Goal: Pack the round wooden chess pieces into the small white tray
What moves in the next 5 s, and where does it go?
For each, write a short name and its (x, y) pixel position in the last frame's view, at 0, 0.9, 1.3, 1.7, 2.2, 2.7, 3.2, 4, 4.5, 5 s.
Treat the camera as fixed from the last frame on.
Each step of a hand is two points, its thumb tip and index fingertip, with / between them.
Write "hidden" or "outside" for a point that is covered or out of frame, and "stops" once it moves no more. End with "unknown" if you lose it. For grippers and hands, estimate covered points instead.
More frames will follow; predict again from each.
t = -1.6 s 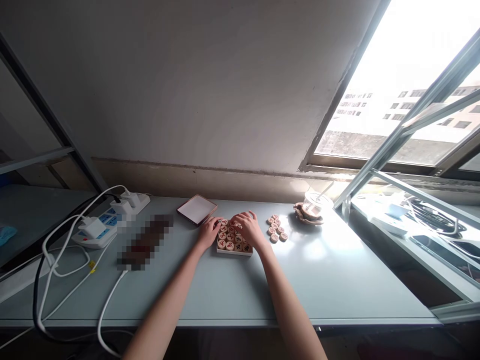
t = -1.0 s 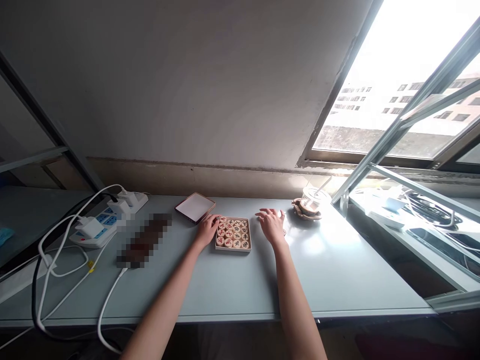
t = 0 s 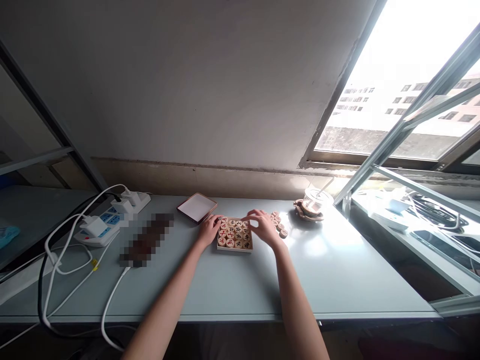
round wooden chess piece: (246, 223) (259, 226) (265, 227) hidden hidden hidden hidden hidden hidden hidden
round wooden chess piece: (230, 243) (230, 243) (231, 239) (262, 231) (265, 228) (265, 228) hidden hidden hidden hidden
round wooden chess piece: hidden hidden hidden (224, 222) (225, 221) (224, 220) (262, 234) stops
round wooden chess piece: hidden hidden hidden hidden hidden hidden (223, 227) (251, 220) (261, 222) (261, 222)
round wooden chess piece: hidden hidden hidden hidden hidden hidden (223, 235) (223, 235) (223, 234) (252, 220)
right hand: (249, 225)/(242, 221) (247, 231)/(242, 226) (235, 243)/(231, 240) (264, 231)/(262, 229) (224, 219)/(221, 218) (225, 221)/(222, 218) (261, 216)/(257, 216) (251, 219)/(250, 217) (228, 238)/(220, 236) (250, 221)/(248, 219)

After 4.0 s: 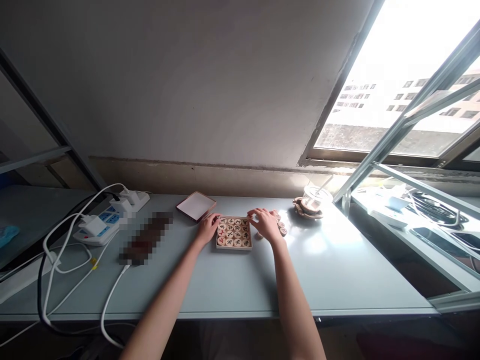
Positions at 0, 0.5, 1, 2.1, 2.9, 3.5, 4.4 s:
round wooden chess piece: (250, 218) (259, 220) (259, 220) (259, 220) hidden hidden hidden
round wooden chess piece: (221, 233) (222, 232) (250, 218) (257, 227) hidden hidden hidden
round wooden chess piece: (221, 241) (221, 241) (221, 241) (220, 239) (245, 224) hidden hidden
round wooden chess piece: hidden hidden hidden hidden hidden (242, 221) (263, 236)
right hand: (250, 217)/(248, 215) (227, 236)/(219, 234) (248, 219)/(246, 217) (222, 243)/(215, 240) (245, 223)/(240, 221) (242, 220)/(243, 218) (262, 235)/(263, 232)

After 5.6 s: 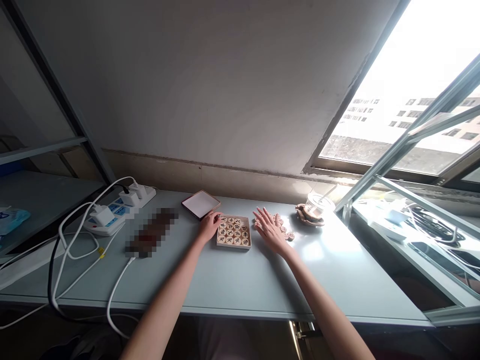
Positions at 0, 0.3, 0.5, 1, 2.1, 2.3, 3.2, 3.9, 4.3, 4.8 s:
round wooden chess piece: hidden hidden (245, 227) (266, 235) hidden hidden hidden hidden hidden hidden
round wooden chess piece: hidden hidden hidden (245, 241) (245, 241) (245, 241) (245, 240) (272, 239) hidden hidden
right hand: (256, 225)/(253, 213) (245, 228)/(244, 227) (246, 226)/(243, 226) (269, 236)/(265, 235) (258, 232)/(259, 232) (265, 233)/(265, 232) (243, 241)/(244, 240) (274, 237)/(273, 236) (251, 236)/(245, 232) (242, 225)/(239, 221)

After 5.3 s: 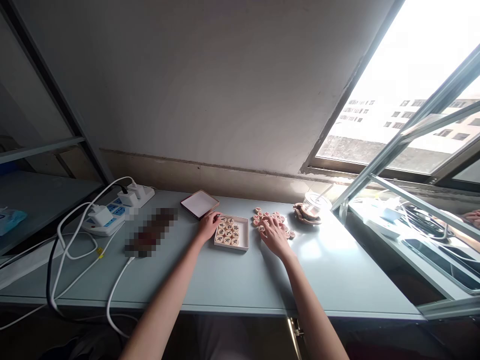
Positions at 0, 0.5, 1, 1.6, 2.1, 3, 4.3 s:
round wooden chess piece: (235, 229) (236, 228) (250, 227) (265, 235) hidden hidden hidden
round wooden chess piece: hidden hidden (234, 235) (234, 235) (234, 235) (269, 240) hidden
right hand: (262, 230)/(259, 225) (242, 232)/(232, 227) (249, 228)/(249, 226) (271, 239)/(263, 233) (250, 234)/(246, 228) (273, 240)/(271, 239) (243, 242)/(241, 241)

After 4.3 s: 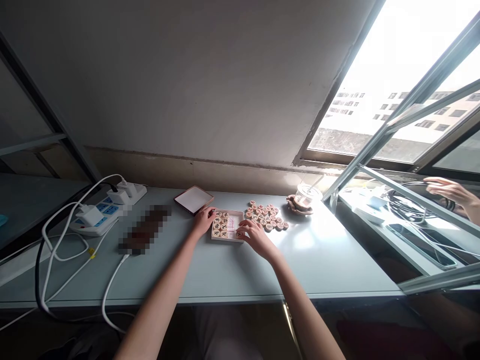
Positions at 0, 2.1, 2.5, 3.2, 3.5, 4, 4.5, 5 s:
round wooden chess piece: hidden (225, 216) (225, 216) (231, 214) (259, 226) (273, 233) hidden hidden
round wooden chess piece: hidden hidden hidden hidden hidden hidden (225, 222) (230, 231)
left hand: (214, 212)/(217, 210) (215, 213)/(217, 212) (214, 213)/(217, 212) (215, 212)/(218, 211) (215, 212)/(217, 211) (215, 212)/(217, 211) (216, 214)/(218, 212) (218, 220)/(217, 220)

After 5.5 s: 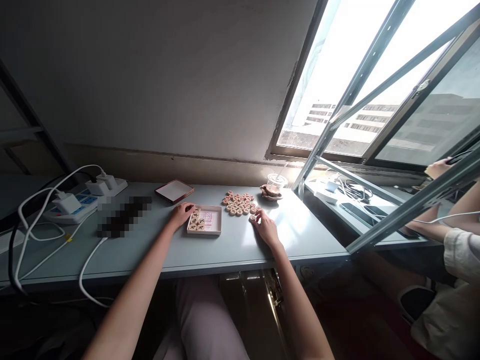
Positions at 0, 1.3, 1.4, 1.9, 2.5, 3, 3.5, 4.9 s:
round wooden chess piece: hidden (204, 221) (223, 212) (258, 210) hidden hidden hidden hidden
round wooden chess piece: hidden hidden hidden hidden hidden (199, 224) (264, 217) hidden
right hand: (253, 219)/(254, 217) (205, 220)/(206, 216) (220, 216)/(222, 212) (259, 212)/(258, 211) (204, 224)/(204, 220) (201, 229)/(198, 226) (263, 219)/(265, 215) (177, 242)/(166, 238)

